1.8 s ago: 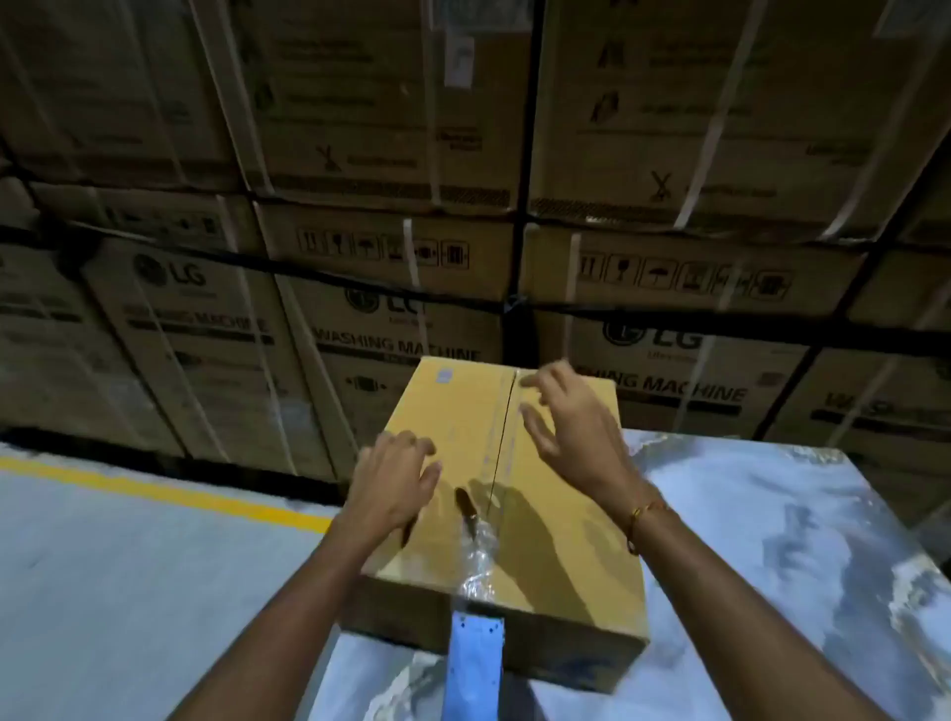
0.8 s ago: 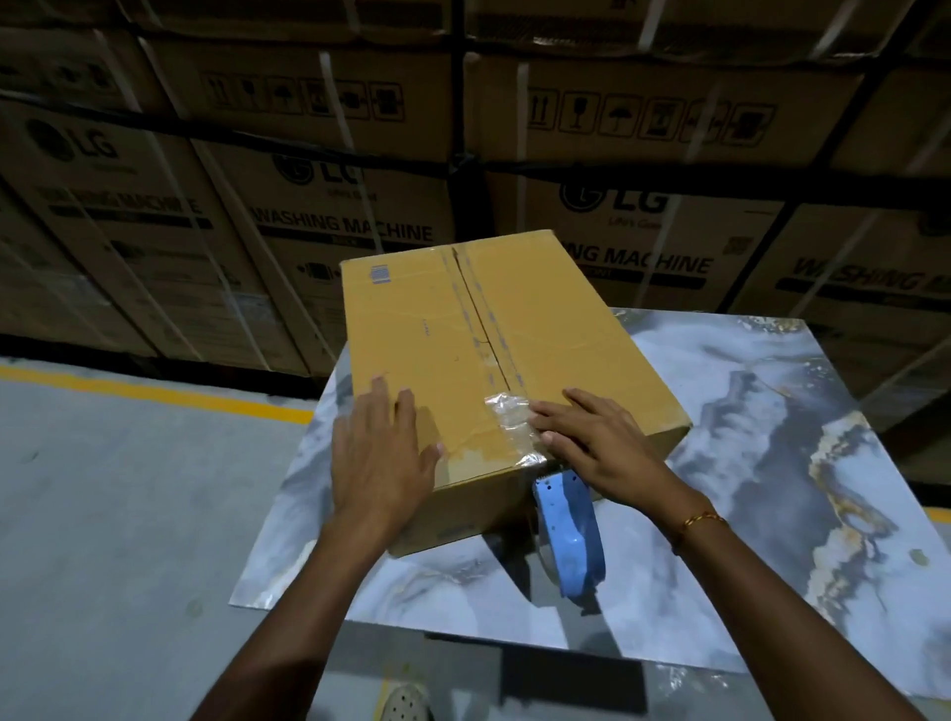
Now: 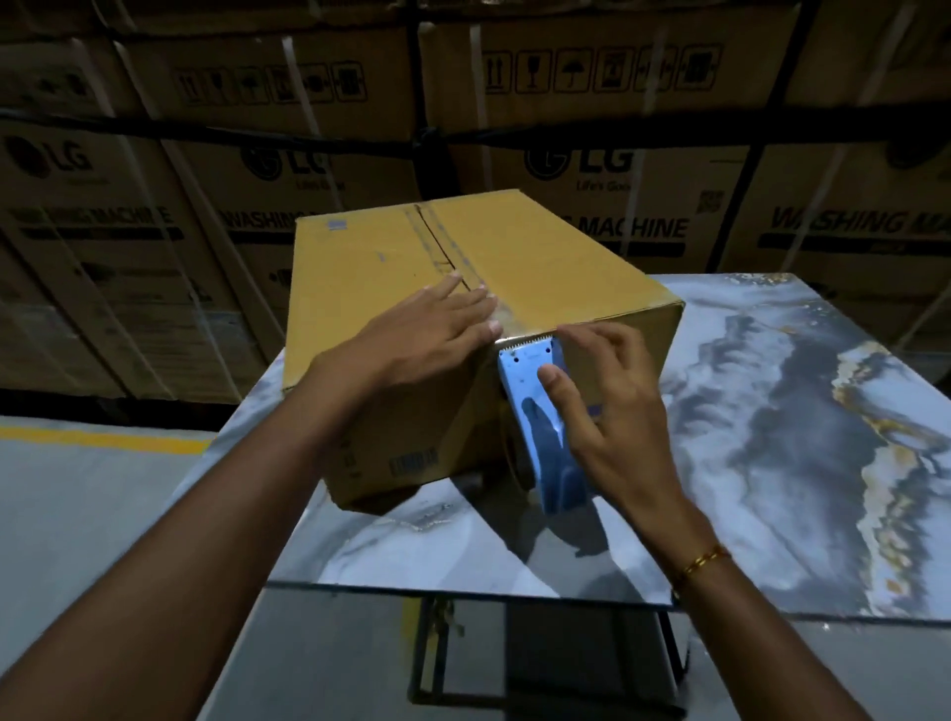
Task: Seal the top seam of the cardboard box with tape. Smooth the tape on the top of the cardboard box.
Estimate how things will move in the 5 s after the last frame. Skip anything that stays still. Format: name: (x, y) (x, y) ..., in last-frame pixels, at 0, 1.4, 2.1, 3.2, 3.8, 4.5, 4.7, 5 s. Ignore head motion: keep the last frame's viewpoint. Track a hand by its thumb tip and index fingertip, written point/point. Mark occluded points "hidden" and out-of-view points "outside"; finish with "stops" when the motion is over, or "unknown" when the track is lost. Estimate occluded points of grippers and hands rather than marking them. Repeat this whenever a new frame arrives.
brown cardboard box: (461, 334) (465, 342) (467, 338) (467, 340) (449, 334) (432, 338) stops
blue tape dispenser with clear tape roll: (544, 428) (565, 548) (564, 546) (717, 582) (656, 643) stops
left hand: (495, 325)/(497, 291) (497, 328)/(512, 303) (516, 373)/(514, 298) (484, 343)/(476, 362) (495, 383)/(495, 393) (434, 400)/(441, 421) stops
right hand: (551, 366)/(561, 332) (556, 493)/(576, 401) (538, 462)/(536, 420) (638, 427)/(640, 419) (549, 352)/(537, 308) (460, 340)/(505, 331) (460, 344)/(506, 333) (463, 364)/(511, 335)

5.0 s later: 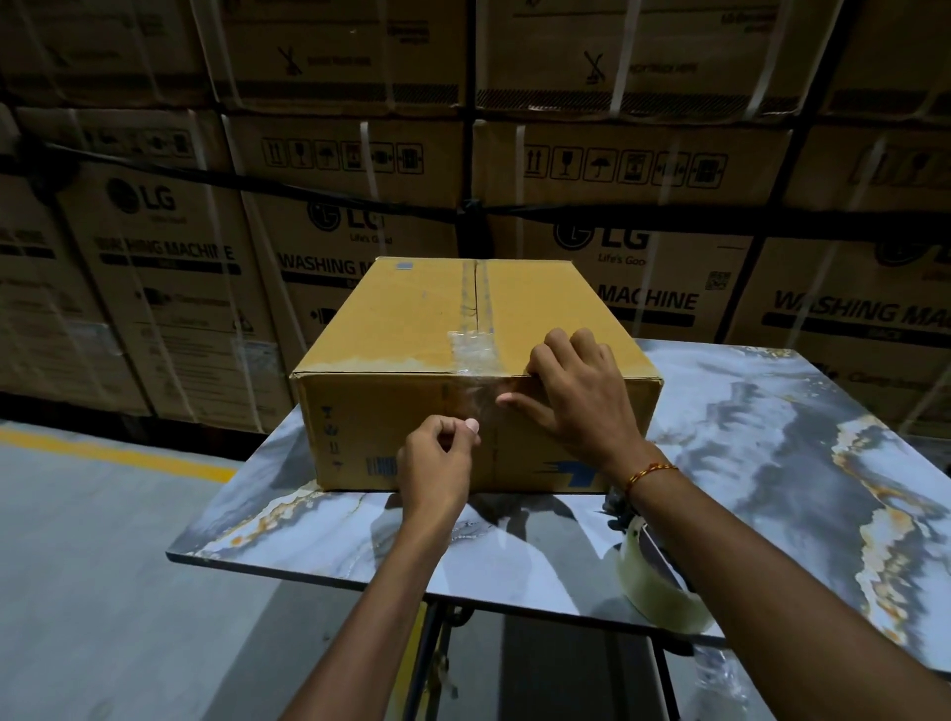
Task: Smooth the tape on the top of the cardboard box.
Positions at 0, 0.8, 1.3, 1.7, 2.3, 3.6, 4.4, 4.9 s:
left hand: (469, 416)/(476, 436) (464, 413)/(474, 432) (463, 412)/(470, 431) (439, 425)/(434, 428) (479, 399)/(437, 338) (483, 341)/(477, 343) (488, 375)/(478, 338) (458, 426)/(477, 340)
right hand: (502, 392)/(543, 371) (503, 407)/(545, 376) (477, 374)/(532, 365) (482, 417)/(534, 377) (493, 420)/(538, 381) (512, 388)/(498, 357) (486, 394)/(500, 370) (480, 416)/(503, 370)

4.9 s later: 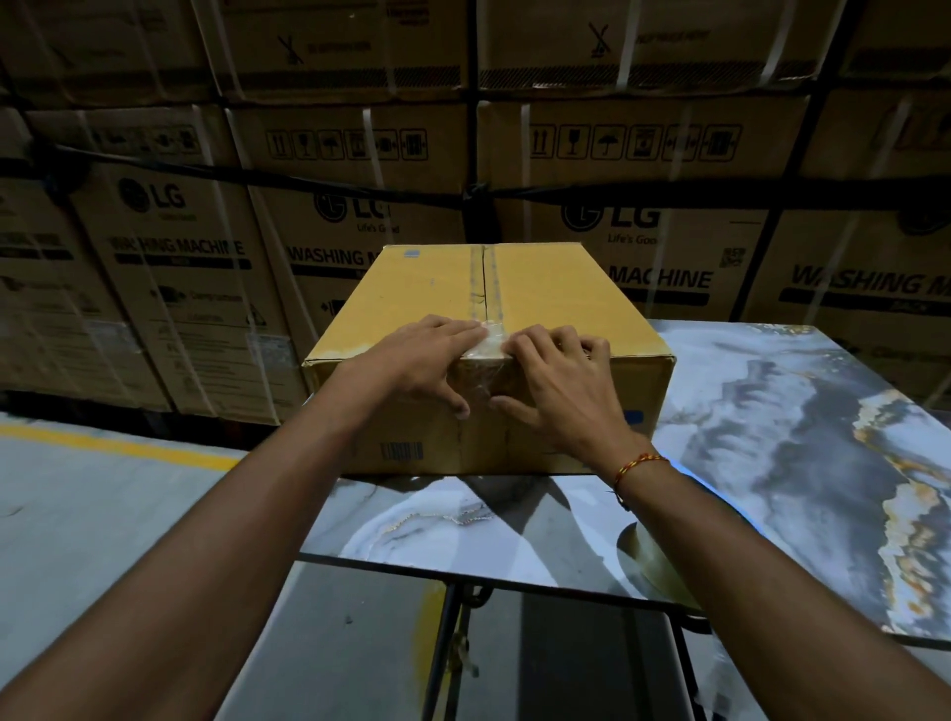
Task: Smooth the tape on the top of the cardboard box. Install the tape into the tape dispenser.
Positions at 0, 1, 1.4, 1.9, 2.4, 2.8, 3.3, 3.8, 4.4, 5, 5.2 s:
blue tape dispenser with clear tape roll: (672, 557) (672, 557) (672, 557) (672, 557) (671, 544) (594, 511) (564, 509) (540, 523) stops
left hand: (471, 409)/(488, 324) (479, 364)/(487, 324) (461, 359)/(489, 336) (583, 470)/(587, 455) (637, 522)/(619, 500) (564, 484)/(600, 442) (505, 481)/(512, 443) (499, 493)/(497, 475) (493, 519)/(508, 500) stops
right hand: (493, 398)/(515, 352) (499, 360)/(505, 350) (555, 375)/(512, 339) (666, 453)/(656, 442) (693, 519)/(713, 509) (683, 491)/(691, 505) (616, 575)/(597, 513) (570, 575)/(559, 543) (544, 560)/(549, 555) (553, 578)/(563, 575) (562, 581)/(572, 580)

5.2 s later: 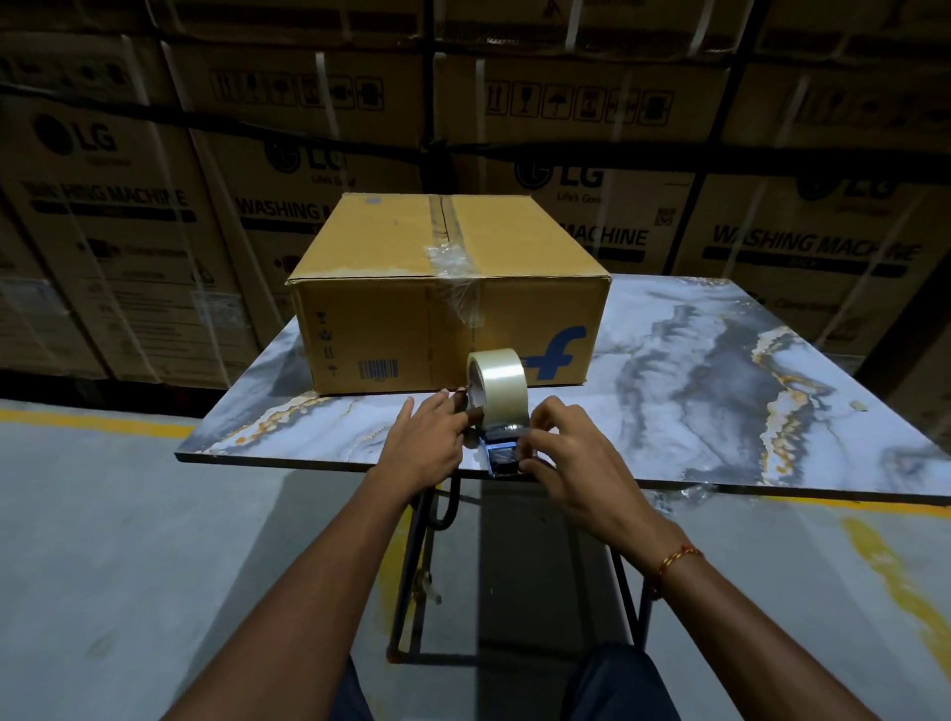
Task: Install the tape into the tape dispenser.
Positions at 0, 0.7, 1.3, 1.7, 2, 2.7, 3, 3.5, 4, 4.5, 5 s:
blue tape dispenser with clear tape roll: (499, 412) (496, 401) (495, 402) (495, 402) (495, 403) (501, 404) (506, 396) stops
left hand: (458, 428)/(471, 415) (458, 420)/(465, 406) (458, 419)/(466, 405) (458, 419)/(468, 403) (458, 418)/(466, 404) (460, 419)/(465, 406) (468, 409)/(471, 395) (519, 478)/(518, 464) (514, 466)/(513, 471) (508, 452)/(509, 463) (499, 449)/(513, 449)
right hand: (518, 461)/(526, 460) (565, 494)/(568, 466) (528, 462)/(523, 439) (526, 452)/(527, 443) (528, 451)/(530, 446) (549, 486)/(554, 489) (542, 483)/(543, 478) (542, 483)/(544, 480) (602, 418)/(574, 425) (553, 447)/(550, 445) (547, 444)/(543, 455)

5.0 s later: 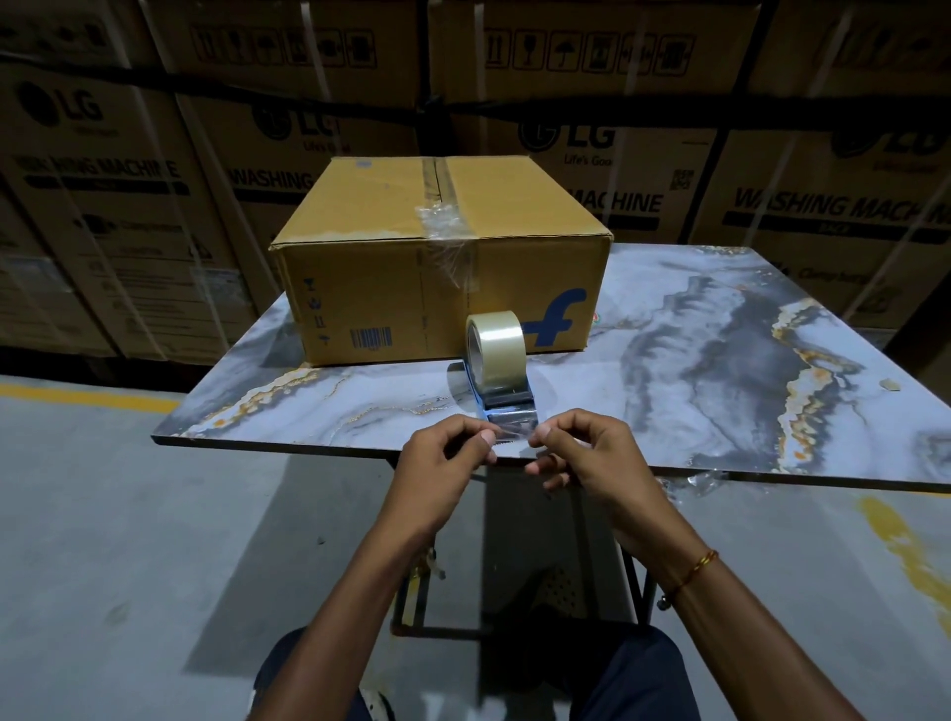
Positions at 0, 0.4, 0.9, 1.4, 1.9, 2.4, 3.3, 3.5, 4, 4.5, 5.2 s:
blue tape dispenser with clear tape roll: (499, 373) (499, 373) (499, 373) (499, 373) (499, 373) (499, 373) (499, 373) (499, 373) (499, 373) (502, 378) (540, 398)
left hand: (487, 433)/(502, 433) (475, 444)/(474, 430) (509, 438)/(502, 446) (509, 440)/(496, 441) (512, 438)/(498, 433) (510, 440)/(487, 429) (512, 454)/(498, 414) (512, 440)/(487, 408) (494, 447)/(485, 418) (483, 386)/(482, 360) (563, 401)/(524, 399)
right hand: (541, 427)/(537, 439) (538, 420)/(535, 438) (543, 428)/(547, 446) (542, 436)/(539, 446) (581, 417)/(570, 439) (526, 436)/(521, 465) (529, 434)/(528, 463) (537, 431)/(526, 460) (568, 420)/(563, 447) (524, 382)/(523, 358) (563, 401)/(571, 378)

